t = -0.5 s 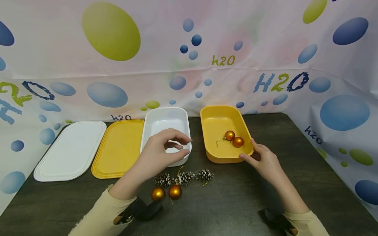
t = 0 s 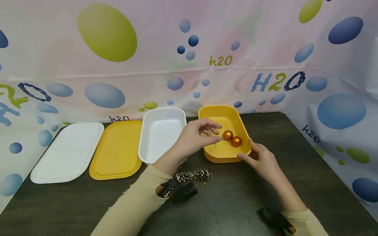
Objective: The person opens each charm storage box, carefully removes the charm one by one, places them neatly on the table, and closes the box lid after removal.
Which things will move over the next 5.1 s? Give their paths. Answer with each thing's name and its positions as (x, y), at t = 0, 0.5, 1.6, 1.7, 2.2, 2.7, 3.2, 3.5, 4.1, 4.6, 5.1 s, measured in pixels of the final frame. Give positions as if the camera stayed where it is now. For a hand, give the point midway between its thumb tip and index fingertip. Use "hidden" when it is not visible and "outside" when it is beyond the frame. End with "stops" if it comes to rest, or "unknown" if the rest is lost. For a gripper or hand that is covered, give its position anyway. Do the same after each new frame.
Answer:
gold ball ornament: (227, 135) (227, 135) (228, 135) (229, 136) (230, 139) (232, 141) (232, 137) (233, 132) (229, 133) (203, 160) (190, 181)
left hand: (221, 134) (229, 128) (230, 133) (231, 135) (232, 138) (233, 140) (233, 136) (234, 131) (230, 134) (206, 162) (195, 184)

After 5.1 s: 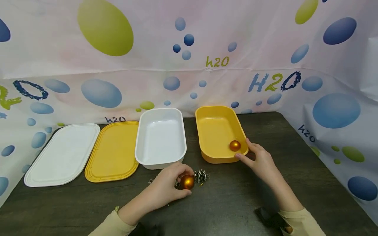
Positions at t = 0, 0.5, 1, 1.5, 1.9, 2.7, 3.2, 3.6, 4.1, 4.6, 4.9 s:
gold ball ornament: (187, 182) (188, 188) (190, 190) stops
left hand: (192, 185) (193, 193) (194, 194) (193, 195) (193, 195) (199, 148) (221, 142) (229, 139) (233, 138) (237, 140) (236, 142)

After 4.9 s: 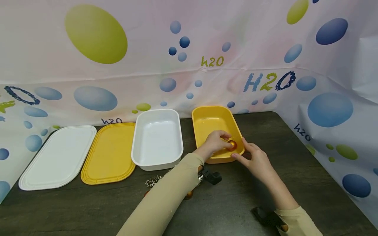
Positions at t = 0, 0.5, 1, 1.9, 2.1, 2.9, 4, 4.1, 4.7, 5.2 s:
gold ball ornament: (232, 146) (232, 146) (233, 149) (230, 140) (227, 136) (201, 167) (200, 190) (200, 189) stops
left hand: (232, 142) (233, 145) (234, 148) (231, 139) (228, 136) (203, 169) (203, 192) (203, 193) (202, 193) (191, 185)

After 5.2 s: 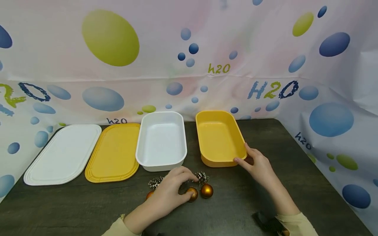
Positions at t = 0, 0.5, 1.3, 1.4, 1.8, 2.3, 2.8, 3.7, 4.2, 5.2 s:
white plastic lid: (64, 154) (64, 154) (64, 154) (64, 154) (64, 154) (64, 154) (64, 154) (64, 154) (63, 153) (79, 144)
left hand: (194, 188) (147, 176) (126, 178) (126, 179) (127, 178) (123, 176) (104, 171) (79, 173) (75, 172) (68, 164)
right hand: (241, 152) (239, 149) (194, 153) (190, 154) (184, 153) (179, 152) (180, 153) unknown

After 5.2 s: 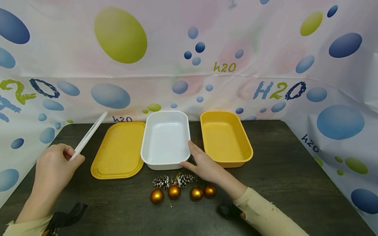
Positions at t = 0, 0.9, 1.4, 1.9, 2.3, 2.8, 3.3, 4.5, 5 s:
white plastic lid: (86, 140) (76, 142) (79, 136) (99, 133) (119, 139) (139, 137) (152, 137) (166, 135) (166, 135)
left hand: (75, 159) (51, 144) (44, 141) (57, 141) (82, 144) (105, 145) (121, 146) (141, 148) (141, 148)

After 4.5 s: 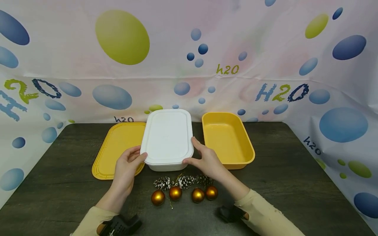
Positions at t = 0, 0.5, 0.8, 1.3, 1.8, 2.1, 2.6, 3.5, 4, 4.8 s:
left hand: (143, 149) (143, 149) (143, 149) (143, 150) (139, 151) (132, 151) (117, 155) (94, 162) (92, 165) (91, 167)
right hand: (187, 149) (187, 150) (187, 150) (187, 152) (187, 152) (189, 152) (206, 149) (243, 148) (246, 151) (243, 151)

